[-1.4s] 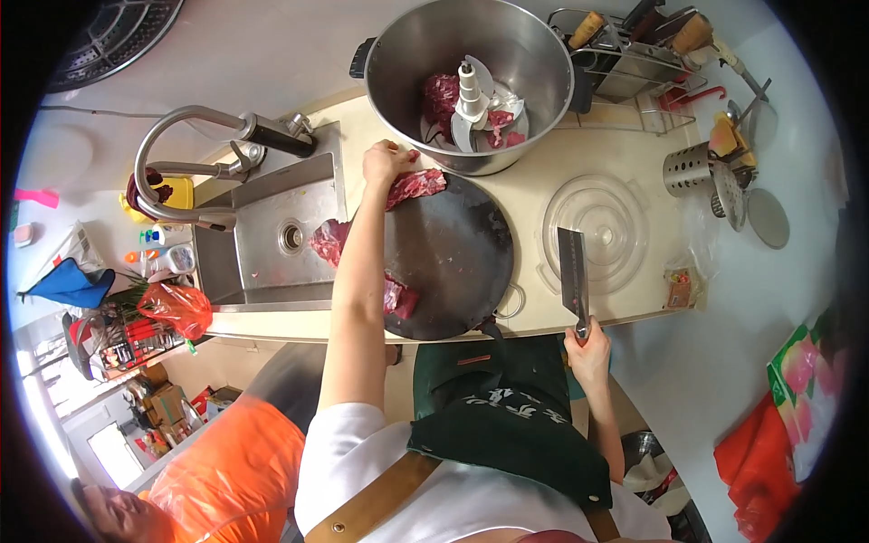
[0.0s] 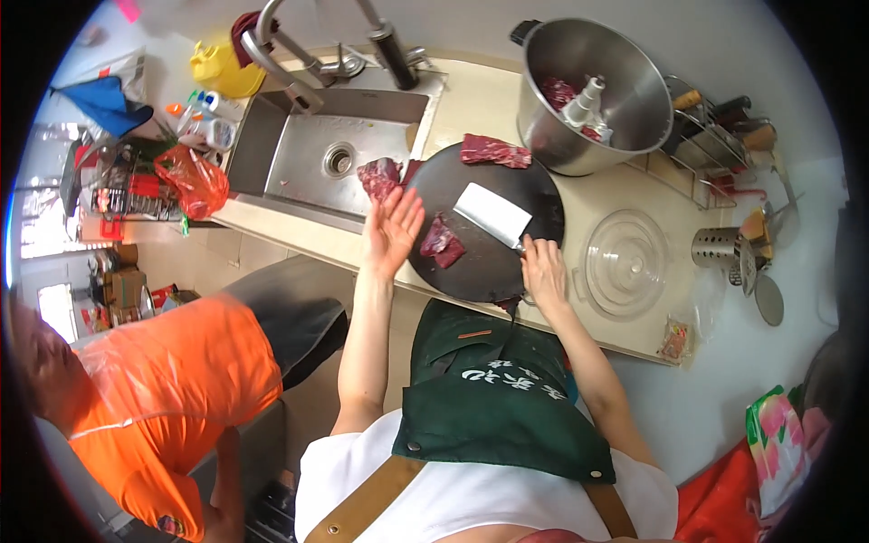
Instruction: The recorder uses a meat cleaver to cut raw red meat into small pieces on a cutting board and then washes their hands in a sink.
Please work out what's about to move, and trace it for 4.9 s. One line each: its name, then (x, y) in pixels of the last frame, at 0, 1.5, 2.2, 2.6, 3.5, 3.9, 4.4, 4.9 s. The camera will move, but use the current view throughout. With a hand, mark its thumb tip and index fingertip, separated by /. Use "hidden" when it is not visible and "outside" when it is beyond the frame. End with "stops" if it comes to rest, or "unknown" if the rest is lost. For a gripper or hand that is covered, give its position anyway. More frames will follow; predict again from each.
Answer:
large slab of raw red meat: (380, 178) (380, 178) (380, 178) (380, 178) (380, 178) (380, 178) (380, 178) (392, 194)
left hand: (374, 199)/(399, 187) (308, 274)/(322, 267) (268, 243)/(278, 236) (258, 196)/(272, 192) (315, 125)/(328, 127) (295, 116)/(318, 122) (315, 127)/(322, 130) (399, 192)/(396, 175)
right hand: (527, 264)/(530, 240) (341, 134)/(340, 108) (247, 143)/(257, 103) (303, 80)/(300, 72) (334, 190)/(338, 175) (311, 210)/(314, 195) (319, 231)/(320, 218) (294, 301)/(288, 282)

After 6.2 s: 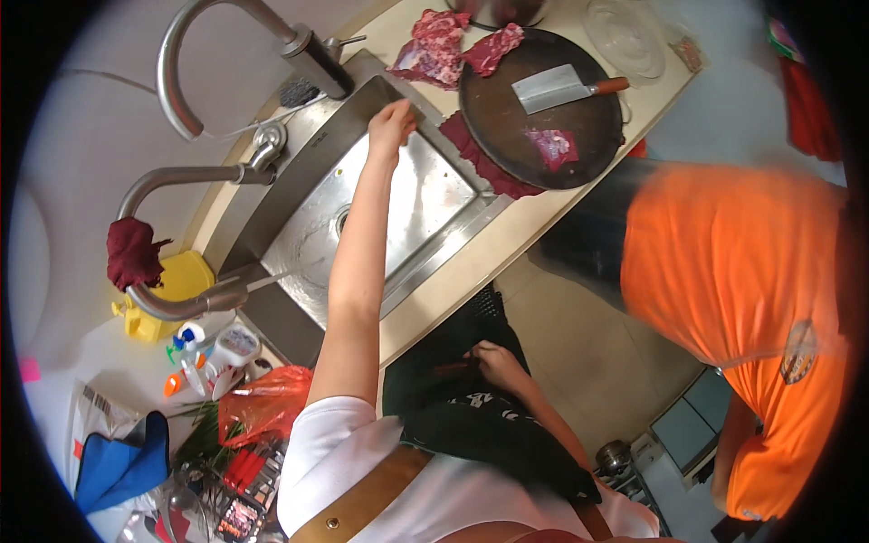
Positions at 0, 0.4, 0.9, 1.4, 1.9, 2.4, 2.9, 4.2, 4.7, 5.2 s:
left hand: (400, 107)/(402, 106) (278, 252)/(287, 241) (328, 298)/(322, 299) (350, 240)/(351, 240) (367, 210)/(367, 206) (401, 216)/(399, 192) (301, 243)/(311, 237) (137, 307)/(140, 279) (137, 304)/(138, 281) (158, 363)/(159, 337)
right hand: (485, 361)/(472, 357) (497, 338)/(484, 332) (455, 308)/(444, 307) (453, 320)/(444, 315) (475, 328)/(468, 321) (490, 332)/(484, 324) (457, 333)/(448, 325) (121, 297)/(118, 284) (123, 296)/(121, 287) (185, 298)/(190, 293)

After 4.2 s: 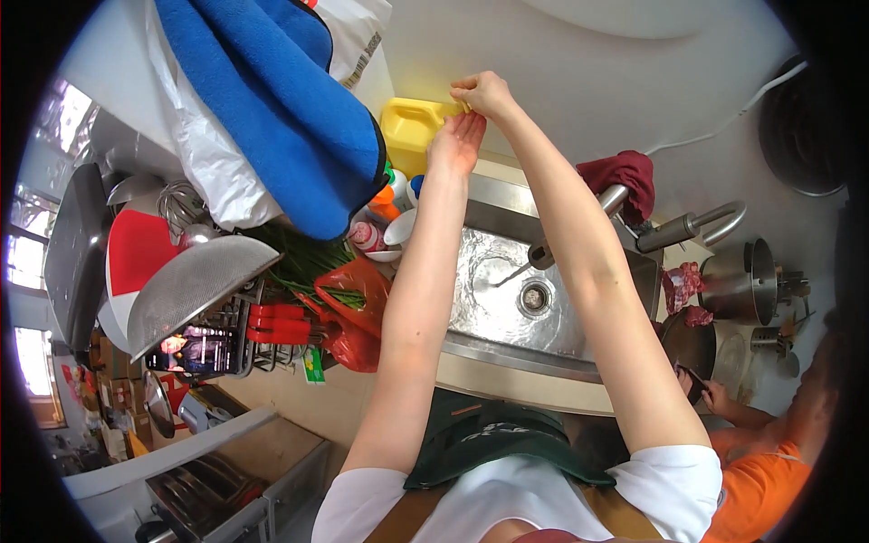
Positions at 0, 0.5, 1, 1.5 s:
left hand: (441, 117)/(464, 115) (449, 118)/(474, 117) (434, 169)/(453, 164) (550, 313)/(540, 290)
right hand: (452, 94)/(456, 85) (455, 97)/(457, 91) (481, 184)/(474, 184) (551, 273)/(527, 271)

